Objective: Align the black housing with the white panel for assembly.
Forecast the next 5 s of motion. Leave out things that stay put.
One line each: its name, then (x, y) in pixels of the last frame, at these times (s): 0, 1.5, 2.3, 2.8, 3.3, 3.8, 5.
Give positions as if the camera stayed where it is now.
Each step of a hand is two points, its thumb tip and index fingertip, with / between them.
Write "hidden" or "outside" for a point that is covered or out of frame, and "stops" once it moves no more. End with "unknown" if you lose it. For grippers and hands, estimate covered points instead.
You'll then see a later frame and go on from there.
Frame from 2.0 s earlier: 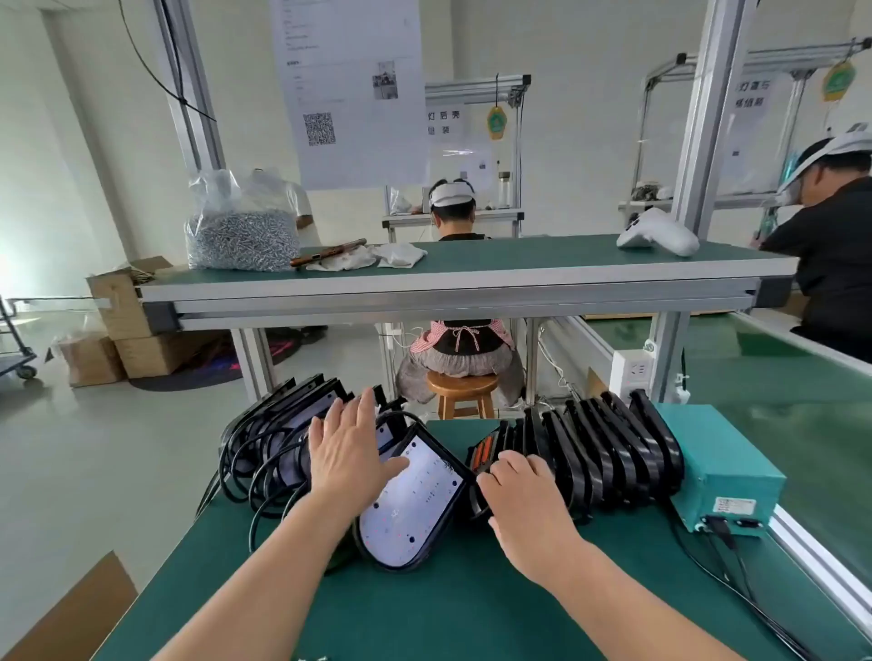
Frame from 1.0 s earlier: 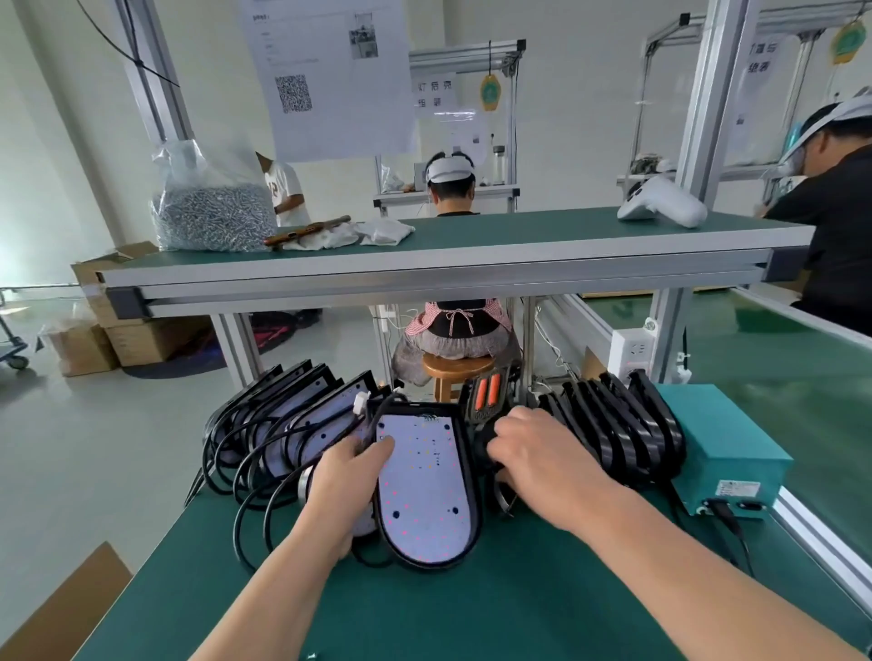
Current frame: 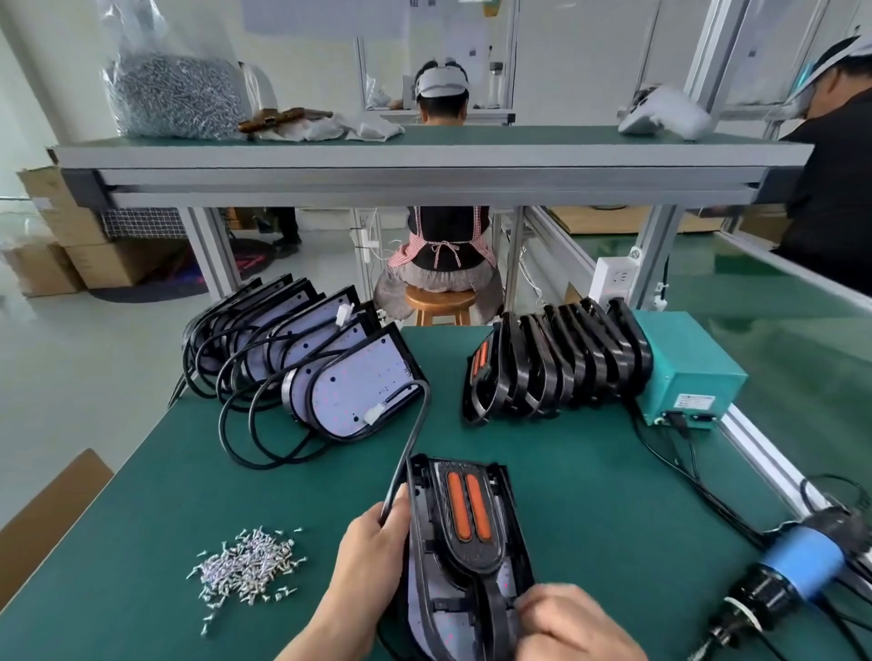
white LED panel with black rim and cable: (466, 572) (473, 588) (490, 618) stops
black housing with orange strips: (470, 542) (474, 566) (480, 580) (484, 581) (478, 581) (490, 595) (490, 595)
blue and black electric screwdriver: (790, 570) (790, 570) (790, 570) (790, 570) (790, 570) (790, 570) (763, 545)
left hand: (408, 483)/(411, 539) (411, 501)/(414, 551) (373, 473)/(385, 436) (312, 491)/(326, 483) (295, 550)/(301, 547) (278, 522)/(294, 519) (372, 497)/(364, 476)
right hand: outside (456, 634)/(459, 582) (491, 643)/(478, 602) (487, 647)/(479, 601) (477, 635)/(477, 599) (672, 544)/(692, 531) (722, 533)/(759, 539)

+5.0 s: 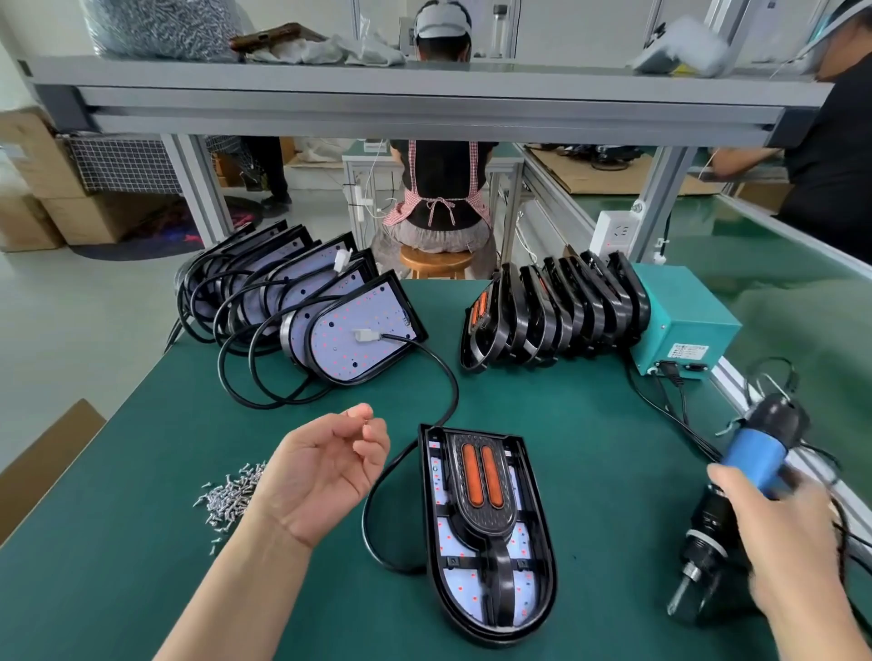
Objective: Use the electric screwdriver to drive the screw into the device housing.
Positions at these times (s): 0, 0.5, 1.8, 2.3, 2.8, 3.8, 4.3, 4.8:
blue and black electric screwdriver: (747, 474) (639, 410) (720, 339) (753, 344) (763, 337) (665, 333) (668, 343) (673, 354)
small silver screw: hidden hidden (492, 449) (496, 452) (493, 444) (521, 457) stops
left hand: (376, 425)/(367, 407) (421, 434)/(440, 420) (490, 465)/(498, 457) (495, 467)/(497, 455) (500, 460)/(492, 432) (491, 492)/(484, 483) stops
right hand: (708, 466)/(741, 472) (634, 361)/(608, 377) (660, 281)/(666, 298) (694, 281)/(696, 293) (672, 281)/(683, 302) (584, 304)/(595, 314) (566, 326)/(584, 333) (570, 320)/(582, 306)

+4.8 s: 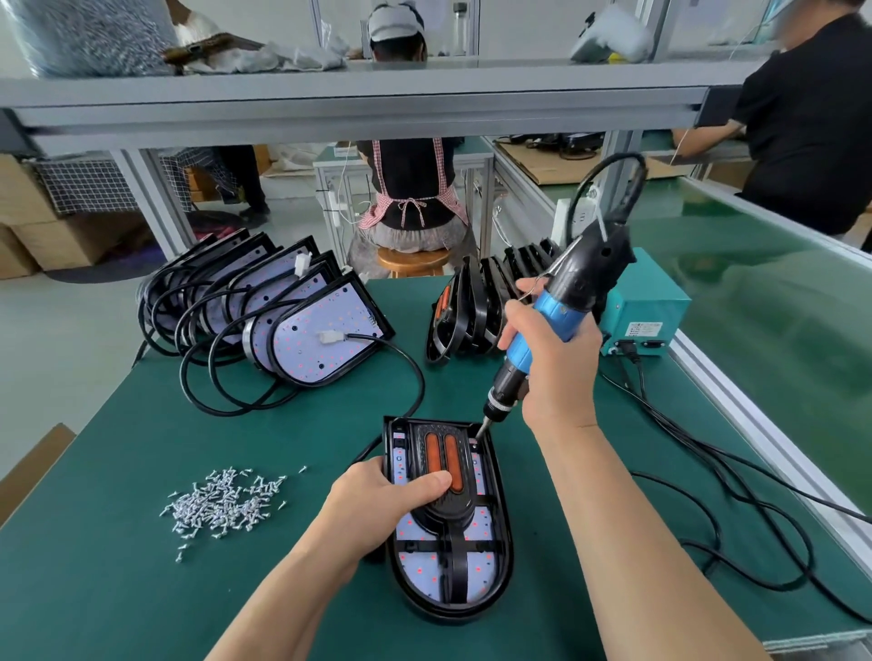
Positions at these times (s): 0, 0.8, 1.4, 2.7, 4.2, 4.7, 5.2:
blue and black electric screwdriver: (548, 322) (621, 327) (628, 312) (667, 307) hidden (677, 314) (682, 314)
small silver screw: hidden hidden (422, 472) (459, 458) (471, 449) stops
left hand: (452, 476)/(445, 475) (386, 440)/(398, 441) (428, 479)/(456, 470) (458, 464)/(469, 452) (471, 455)/(471, 450) (449, 436)/(477, 440) (479, 479)/(487, 475)
right hand: (510, 304)/(522, 289) (598, 277)/(595, 281) (598, 260)/(611, 278) (634, 248)/(652, 269) unknown

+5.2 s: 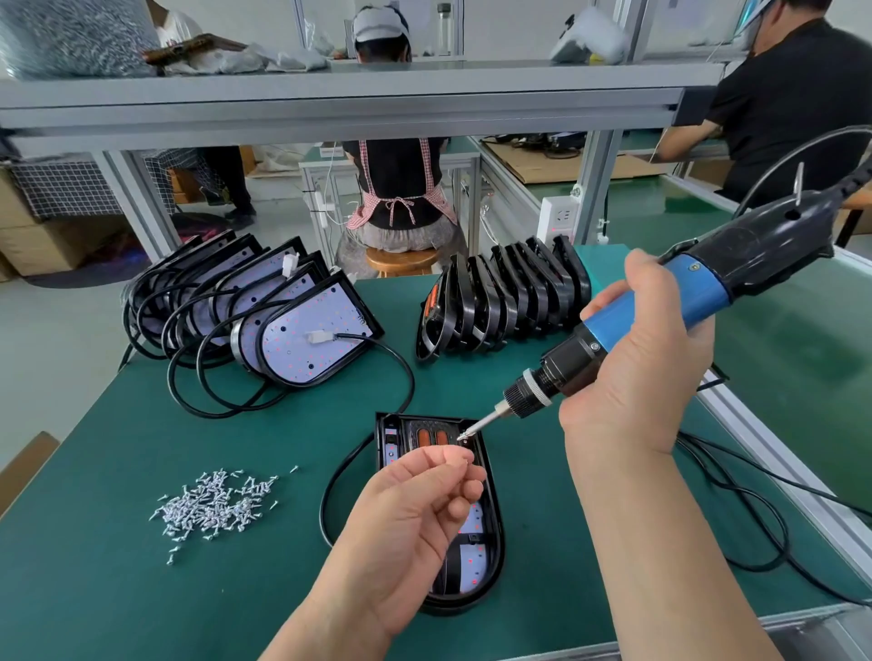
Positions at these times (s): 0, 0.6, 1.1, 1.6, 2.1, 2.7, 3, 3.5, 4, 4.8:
blue and black electric screwdriver: (657, 305) (576, 369) (561, 373) (559, 375) (553, 380) (534, 385) (529, 384) (618, 358) (603, 326) (578, 319)
small silver screw: (462, 438) (487, 523) (478, 530) (477, 530) (476, 532) (472, 538) (469, 543) stops
left hand: (468, 469)/(476, 465) (411, 439)/(374, 478) (451, 499)/(440, 478) (452, 499)/(444, 479) (449, 498)/(441, 481) (450, 498)/(438, 487) (452, 499)/(439, 484) (334, 477)/(349, 465) (385, 461)/(395, 443) (409, 480)/(418, 456)
right hand: (643, 249)/(648, 269) (528, 341)/(548, 346) (513, 351)/(534, 354) (510, 354)/(528, 360) (504, 362)/(524, 362) (484, 382)/(499, 386) (481, 380)/(491, 369) (596, 311)/(603, 319) (566, 278)/(583, 288) (537, 276)/(554, 279)

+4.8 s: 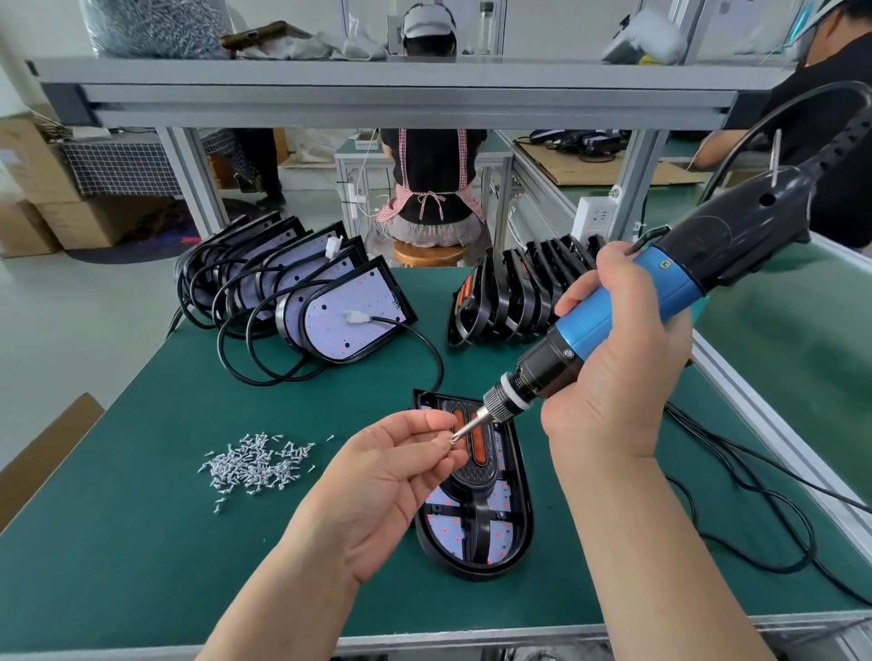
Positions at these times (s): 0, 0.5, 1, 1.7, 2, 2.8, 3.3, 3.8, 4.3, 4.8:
blue and black electric screwdriver: (632, 300) (635, 308) (610, 318) (538, 354) (526, 358) (513, 362) (582, 330) (613, 345) (658, 325) (654, 312)
small silver screw: (451, 440) (459, 438) (459, 460) (441, 504) (439, 503) (439, 508) (442, 509) (442, 509) (442, 509) hidden
small silver screw: hidden hidden hidden hidden hidden hidden hidden hidden (419, 425) (460, 431)
left hand: (452, 447)/(461, 426) (450, 441)/(451, 426) (395, 398)/(391, 421) (462, 437)/(433, 465) (458, 440)/(433, 463) (458, 447)/(435, 457) (379, 413)/(386, 432) (380, 403)/(388, 385) (424, 432)/(435, 401) (451, 434)/(474, 428)
right hand: (595, 257)/(610, 260) (603, 267)/(619, 276) (572, 284)/(587, 290) (497, 332)/(511, 339) (483, 337)/(497, 339) (457, 357)/(468, 348) (535, 297)/(550, 295) (583, 302)/(598, 312) (636, 275)/(651, 295) (623, 263)/(639, 275)

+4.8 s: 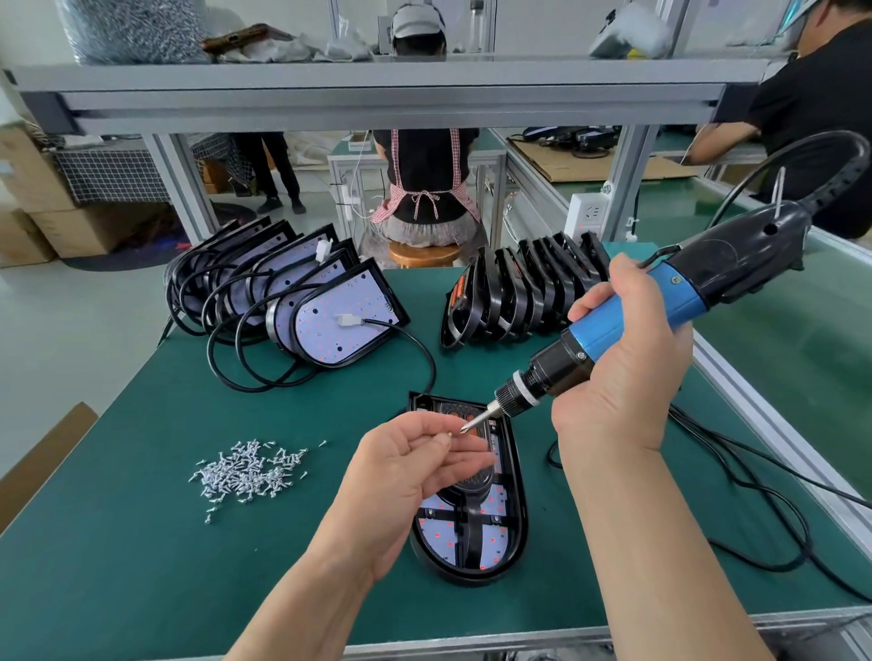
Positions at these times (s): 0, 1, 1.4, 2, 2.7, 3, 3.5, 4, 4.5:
blue and black electric screwdriver: (640, 311) (633, 306) (616, 294) (594, 279) (508, 282) (503, 281) (478, 292) (504, 248) (612, 321)
small silver screw: (451, 435) (459, 424) (452, 417) (449, 389) (425, 399) (423, 400) (419, 402) hidden hidden
left hand: (442, 438)/(464, 431) (457, 431)/(464, 420) (446, 423)/(440, 369) (423, 420)/(386, 368) (465, 446)/(443, 432) (464, 447)/(444, 431) (461, 450)/(443, 436) (464, 447)/(439, 432) (464, 442)/(418, 458)
right hand: (608, 262)/(624, 274) (612, 261)/(599, 285) unknown

